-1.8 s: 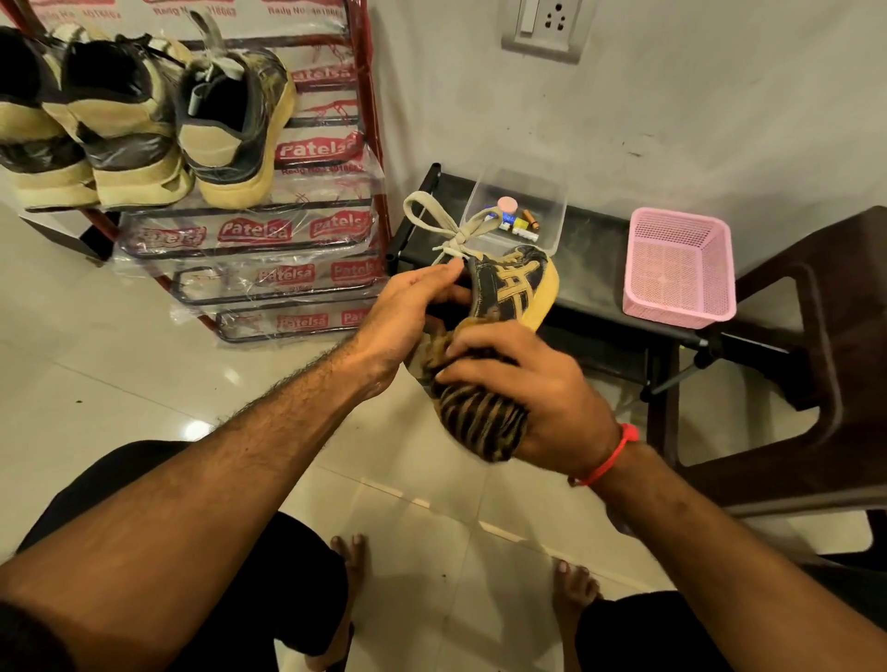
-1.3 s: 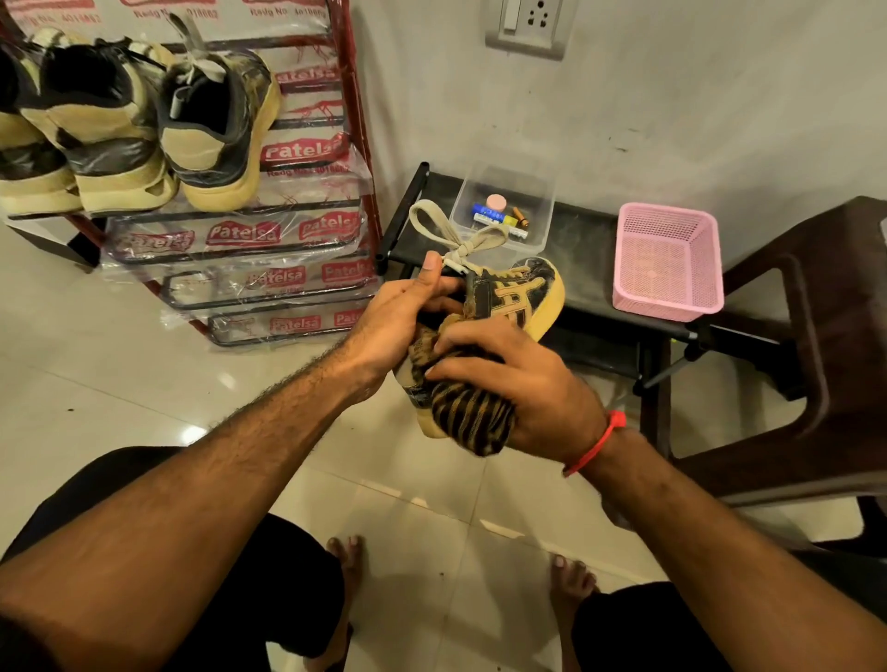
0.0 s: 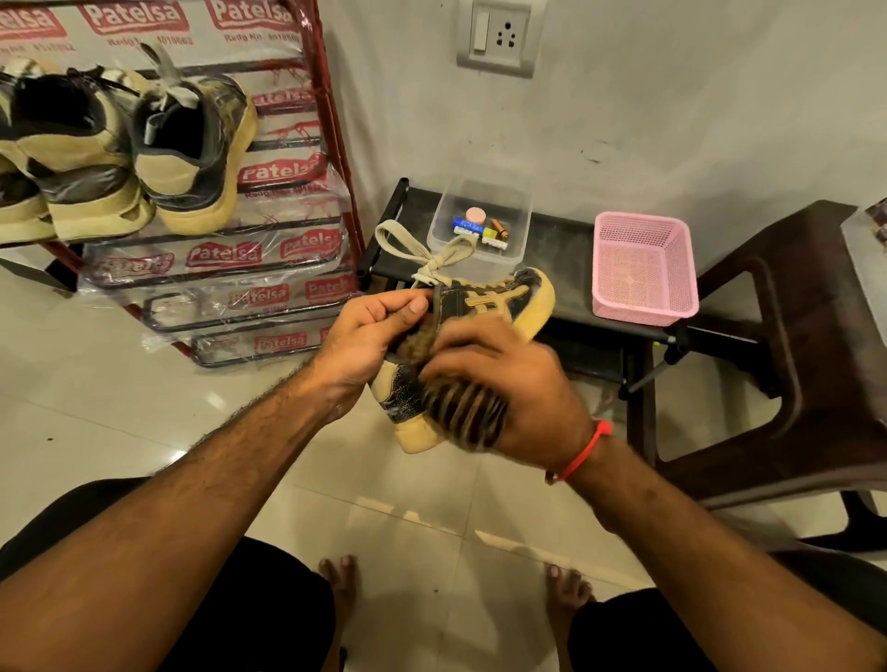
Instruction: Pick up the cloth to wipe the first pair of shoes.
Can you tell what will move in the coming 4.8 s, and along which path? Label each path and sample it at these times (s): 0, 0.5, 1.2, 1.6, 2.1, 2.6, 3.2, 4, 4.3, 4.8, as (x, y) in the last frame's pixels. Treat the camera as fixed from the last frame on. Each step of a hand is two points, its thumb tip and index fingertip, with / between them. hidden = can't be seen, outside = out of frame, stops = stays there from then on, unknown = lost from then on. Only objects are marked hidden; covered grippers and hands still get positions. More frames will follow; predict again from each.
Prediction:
black and cream sneaker: (471, 326) (470, 362) (482, 372) (465, 367) (434, 360) (425, 345) (429, 343) (426, 346) (444, 346) (451, 348)
dark striped cloth: (460, 399) (569, 312) (598, 309) (569, 317) (503, 352) (480, 366) (467, 380) (463, 378) (490, 351) (512, 326)
left hand: (424, 302)/(442, 295) (440, 337)/(453, 304) (449, 353)/(471, 318) (446, 343)/(459, 313) (430, 305)/(449, 287) (430, 306)/(399, 261) (434, 305)/(407, 246) (439, 302)/(420, 244) (444, 305)/(429, 240) (424, 295)/(435, 262)
right hand: (438, 399)/(433, 364) (563, 316)/(559, 289) (598, 310)/(585, 282) (561, 321)/(551, 290) (488, 346)/(473, 307) (460, 368)/(453, 328) (441, 375)/(442, 339) (444, 370)/(441, 337) (457, 356)/(455, 329) (491, 315)/(489, 287)

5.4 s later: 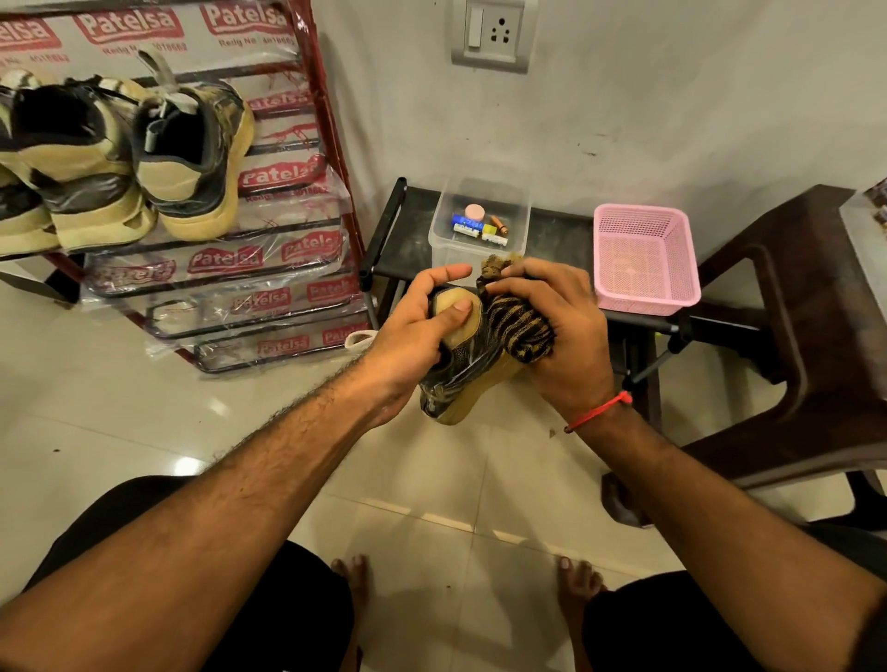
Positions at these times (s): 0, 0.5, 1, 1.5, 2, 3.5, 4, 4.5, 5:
black and cream sneaker: (464, 353) (458, 376) (449, 371) (439, 359) (445, 367) (432, 283) (427, 275) (431, 274) (449, 296)
dark striped cloth: (517, 321) (485, 342) (481, 354) (491, 337) (491, 333) (508, 328) (528, 309) (512, 322) (510, 332)
left hand: (463, 305)/(471, 270) (437, 284)/(450, 260) (435, 278)/(448, 256) (432, 277)/(449, 253) (442, 279)/(451, 250) (452, 302)/(433, 211) (472, 315)/(470, 221) (447, 286)/(401, 187) (402, 222)/(399, 199)
right hand: (494, 315)/(498, 287) (466, 329)/(470, 301) (463, 338)/(470, 316) (469, 336)/(470, 294) (473, 328)/(476, 292) (491, 319)/(497, 286) (523, 278)/(529, 255) (496, 317)/(499, 285) (496, 306)/(500, 285)

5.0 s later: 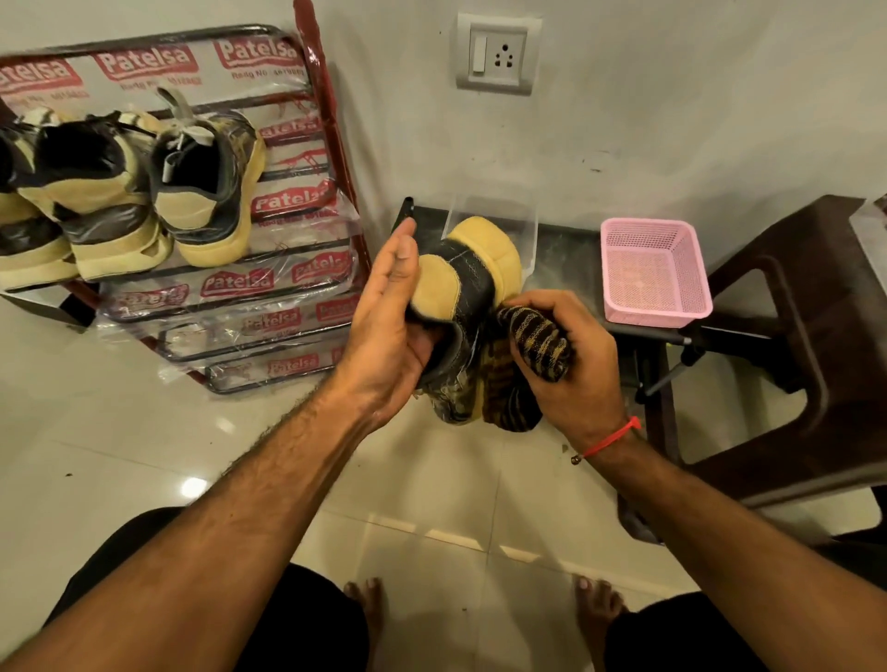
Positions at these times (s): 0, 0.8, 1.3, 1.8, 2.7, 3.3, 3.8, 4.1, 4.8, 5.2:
black and cream sneaker: (464, 319) (457, 381) (467, 423) (472, 422) (430, 388) (442, 426) (446, 437) (439, 414) (470, 444) (467, 445)
dark striped cloth: (527, 353) (507, 345) (510, 365) (522, 348) (457, 427) (471, 413) (470, 420) (485, 401) (503, 375) (487, 404)
left hand: (418, 247)/(413, 224) (429, 262)/(394, 211) (454, 300)/(441, 255) (453, 299)/(448, 256) (413, 289)/(396, 251) (426, 305)/(430, 275) (439, 308)/(446, 286) (457, 330)/(456, 301) (446, 316)/(449, 279) (443, 320)/(440, 276)
right hand: (512, 328)/(515, 306) (489, 332)/(497, 279) (495, 344)/(492, 300) (498, 335)/(498, 292) (445, 431)/(429, 392) (453, 409)/(451, 379) (453, 407)/(443, 378) (466, 399)/(453, 363) (483, 355)/(475, 322) (465, 391)/(449, 354)

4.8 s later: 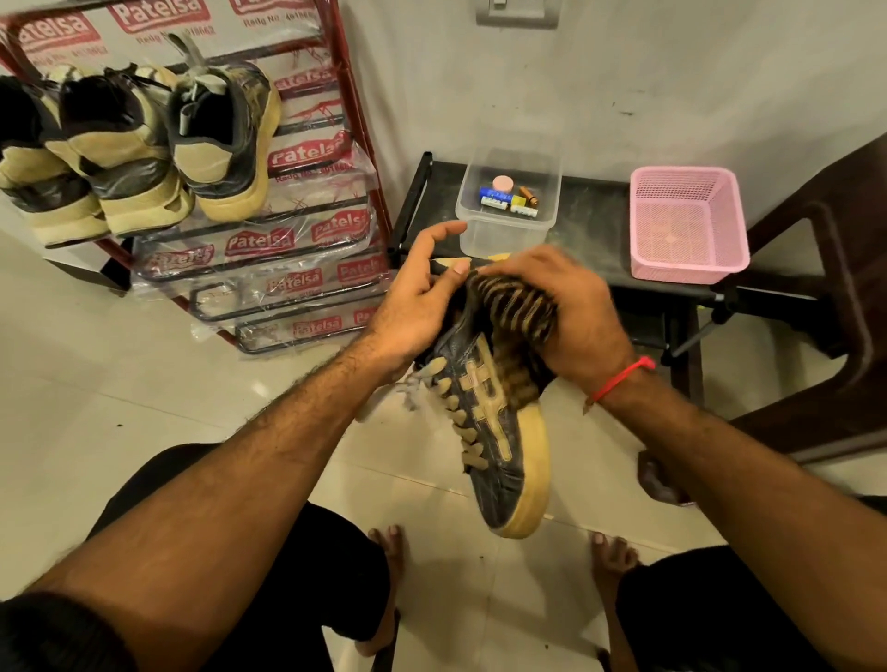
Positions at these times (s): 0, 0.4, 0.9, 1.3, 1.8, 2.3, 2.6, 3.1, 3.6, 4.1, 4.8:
black and cream sneaker: (482, 392) (480, 394) (476, 390) (450, 364) (446, 368) (468, 366) (447, 299) (450, 328) (488, 408) (474, 381) (464, 388)
dark striped cloth: (516, 321) (498, 350) (498, 353) (488, 395) (491, 406) (506, 317) (474, 362) (484, 434) (548, 312) (504, 323) (465, 358)
left hand: (459, 264)/(463, 225) (457, 268)/(454, 224) (461, 259)/(459, 218) (428, 253)/(429, 227) (423, 253)/(425, 227) (424, 242)/(423, 214) (420, 245)/(421, 222) (422, 244)/(427, 231) (487, 276)/(488, 237) (437, 248)/(431, 216) (442, 247)/(429, 205)
right hand: (496, 301)/(489, 267) (476, 337)/(460, 300) (479, 340)/(463, 305) (473, 383)/(449, 354) (479, 413)/(448, 384) (485, 355)/(470, 286) (469, 329)/(472, 270) (464, 380)/(437, 360) (551, 247)/(540, 221) (497, 302)/(483, 261) (463, 353)/(445, 309)

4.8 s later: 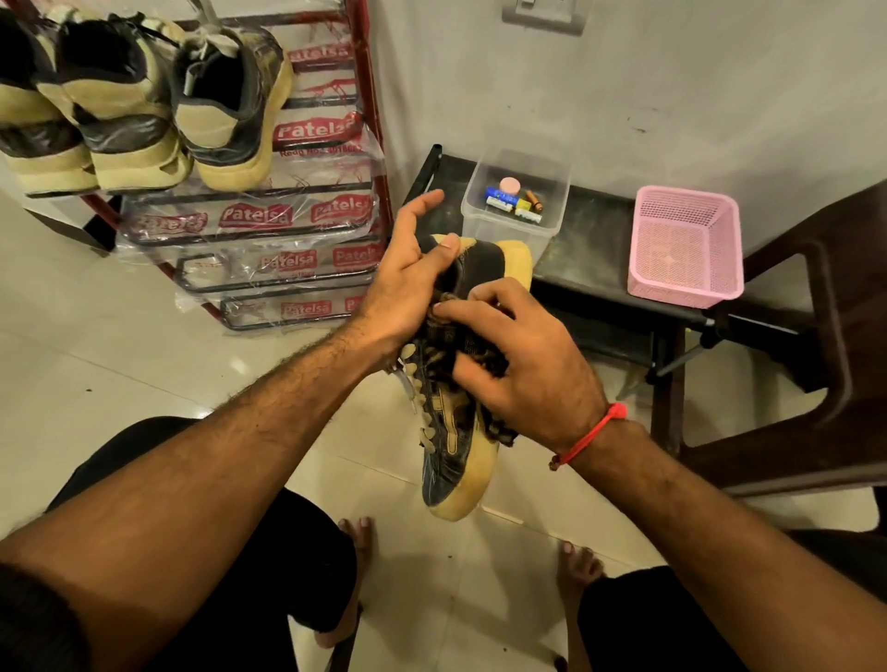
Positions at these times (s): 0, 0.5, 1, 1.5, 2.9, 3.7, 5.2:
black and cream sneaker: (455, 388) (450, 384) (445, 376) (457, 402) (453, 306) (454, 347) (443, 323)
dark striped cloth: (460, 358) (465, 366) (489, 352) (539, 317) (491, 376) (501, 340) (516, 350)
left hand: (447, 243)/(438, 199) (432, 224)/(430, 195) (422, 231)/(414, 203) (468, 267)/(467, 236) (422, 218)/(399, 183) (464, 235)/(490, 238) (409, 196)/(459, 261)
right hand: (459, 353)/(445, 306) (460, 355)/(437, 314) (472, 339)/(462, 304) (524, 285)/(528, 253) (474, 348)/(460, 313) (498, 308)/(482, 271) (496, 322)/(482, 292)

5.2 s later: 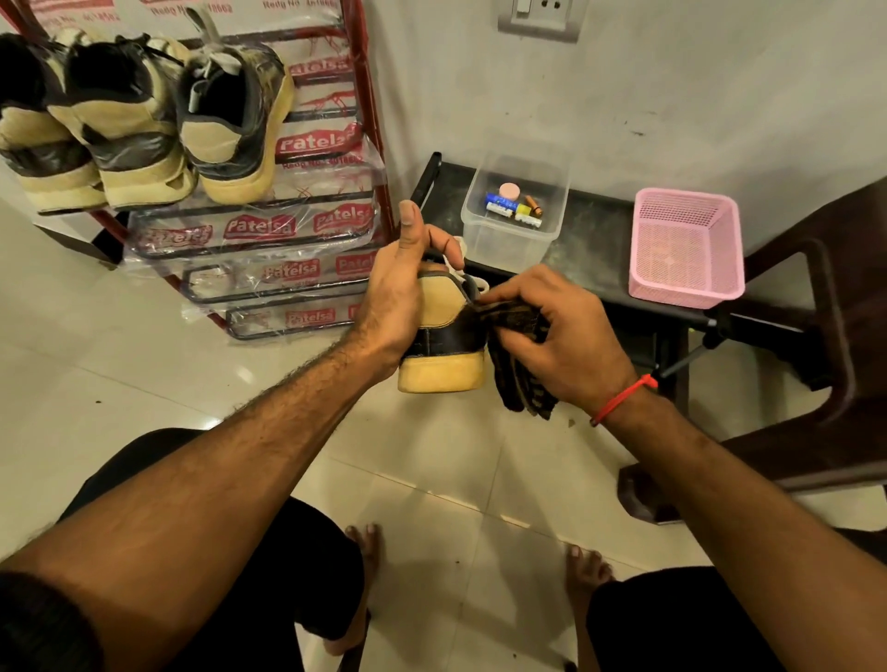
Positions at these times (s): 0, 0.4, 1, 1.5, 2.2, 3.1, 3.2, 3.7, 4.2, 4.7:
black and cream sneaker: (443, 330) (448, 346) (470, 329) (438, 368) (484, 311) (507, 247) (494, 215) (538, 195) (533, 217) (514, 261)
dark striped cloth: (517, 355) (527, 362) (543, 341) (511, 353) (505, 343) (553, 299) (541, 299) (509, 311) (559, 283) (572, 264)
left hand: (408, 206)/(458, 269) (490, 306)/(487, 269) (462, 300)/(456, 227) (467, 329)/(470, 339) (479, 370)/(492, 337) (467, 238)/(513, 244) (416, 191)/(504, 223) (461, 234)/(484, 231) (474, 245)/(481, 254) (457, 244)/(470, 254)
right hand: (497, 328)/(482, 298) (502, 326)/(498, 298) (535, 295)/(534, 279) (485, 329)/(484, 298) (498, 328)/(487, 283) (534, 294)/(537, 249) (531, 298)/(535, 251) (512, 295)/(515, 251) (566, 253)/(570, 209) (550, 279)/(544, 232)

